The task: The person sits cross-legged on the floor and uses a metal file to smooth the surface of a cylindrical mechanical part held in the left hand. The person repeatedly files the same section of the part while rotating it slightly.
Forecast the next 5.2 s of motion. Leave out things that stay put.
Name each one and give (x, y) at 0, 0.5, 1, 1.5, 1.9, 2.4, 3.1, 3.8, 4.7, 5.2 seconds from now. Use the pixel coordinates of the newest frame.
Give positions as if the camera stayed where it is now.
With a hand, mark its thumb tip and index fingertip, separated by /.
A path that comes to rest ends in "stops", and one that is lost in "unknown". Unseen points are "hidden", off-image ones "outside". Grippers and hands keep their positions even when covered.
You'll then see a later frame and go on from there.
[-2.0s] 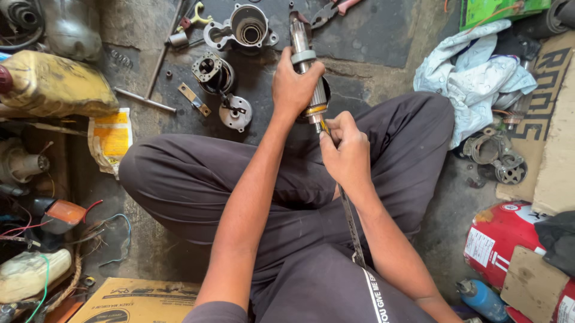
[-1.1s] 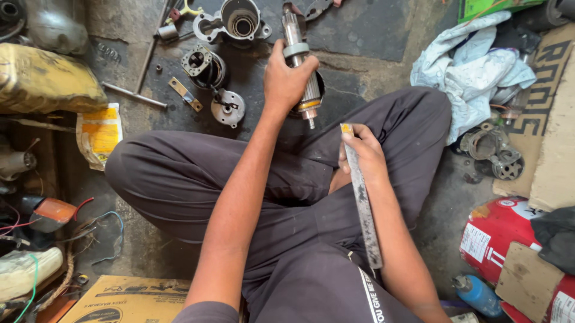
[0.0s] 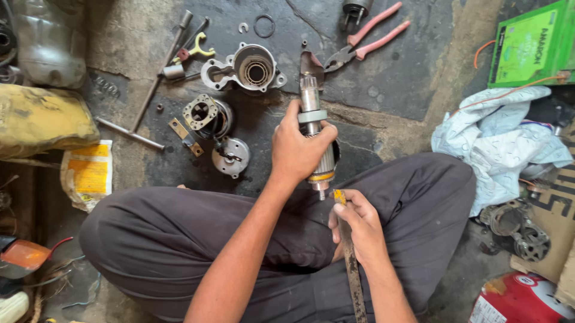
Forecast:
cylindrical metal motor armature: (315, 138) (307, 154) (286, 200) (287, 184) (310, 168) (314, 173) stops
flat metal file blade with yellow tip: (351, 262) (354, 293) (313, 316) outside outside outside outside outside outside outside
left hand: (329, 125)/(312, 117) (325, 140)/(282, 104) (301, 195)/(262, 151) (305, 181)/(270, 138) (331, 169)/(298, 127) (333, 173)/(306, 139) (336, 172)/(309, 146) (336, 175)/(311, 145) (336, 173)/(308, 139) (334, 171)/(308, 141)
right hand: (338, 205)/(332, 197) (337, 219)/(322, 216) (296, 245)/(290, 256) (346, 254)/(346, 267) outside (328, 267)/(339, 263) (319, 256)/(326, 257) (322, 263)/(330, 263) (318, 256)/(326, 260) (317, 255)/(325, 259)

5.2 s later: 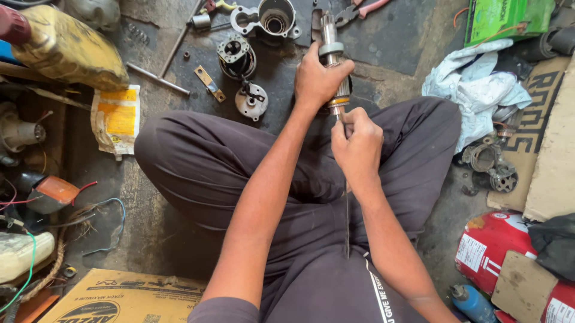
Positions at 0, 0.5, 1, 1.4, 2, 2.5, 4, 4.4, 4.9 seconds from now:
right hand: (338, 117)/(344, 118) (339, 119)/(346, 121) (349, 135)/(353, 135) (341, 121)/(346, 123) stops

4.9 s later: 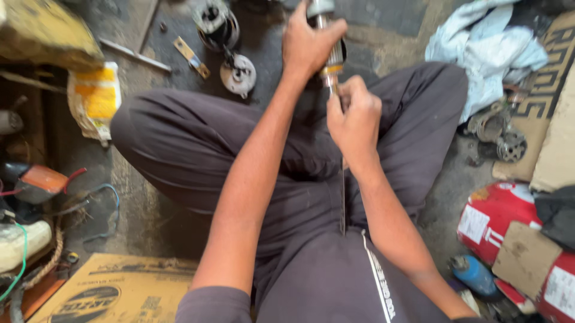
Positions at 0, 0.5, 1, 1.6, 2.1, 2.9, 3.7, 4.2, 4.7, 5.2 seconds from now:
flat metal file blade with yellow tip: (342, 161) (341, 156) (343, 161) (343, 157) (353, 156) (351, 163) (346, 169) (345, 160) stops
left hand: (342, 24)/(315, 4) (340, 27)/(319, 15) (343, 20)/(318, 2) (342, 21)/outside (343, 25)/(318, 10) (341, 27)/(320, 12) (344, 24)/outside (343, 27)/(315, 5) (343, 27)/(317, 7) (344, 21)/outside
right hand: (334, 89)/(342, 93) (334, 92)/(341, 96) (335, 86)/(343, 92) (336, 87)/(344, 90) (355, 94)/(364, 90) (337, 97)/(342, 95) (333, 94)/(339, 94) stops

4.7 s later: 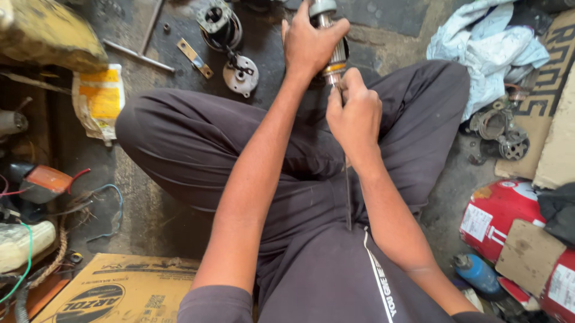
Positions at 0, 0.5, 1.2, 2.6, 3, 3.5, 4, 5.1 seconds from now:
flat metal file blade with yellow tip: (346, 158) (345, 158) (355, 162) (354, 163) (354, 162) (352, 165) (357, 166) (358, 163)

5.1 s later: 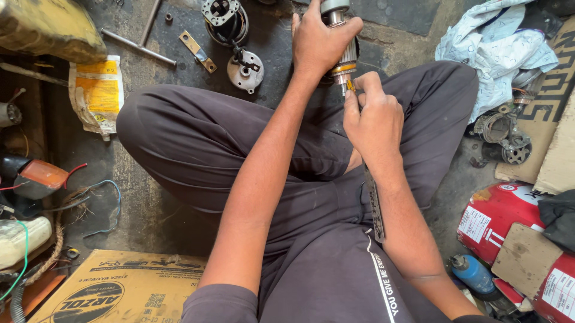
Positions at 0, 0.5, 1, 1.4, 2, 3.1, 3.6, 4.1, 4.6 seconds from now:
flat metal file blade with yellow tip: (367, 167) (363, 168) (360, 163) (359, 164) (359, 161) (368, 157) (368, 160) (366, 159) (363, 156)
right hand: (351, 91)/(358, 87) (347, 89)/(356, 81) (348, 90)/(358, 82) (346, 88)/(356, 82) (345, 86)/(357, 80) (366, 98)/(380, 82) (355, 93)/(361, 80) (352, 93)/(356, 81) (350, 95)/(355, 84)

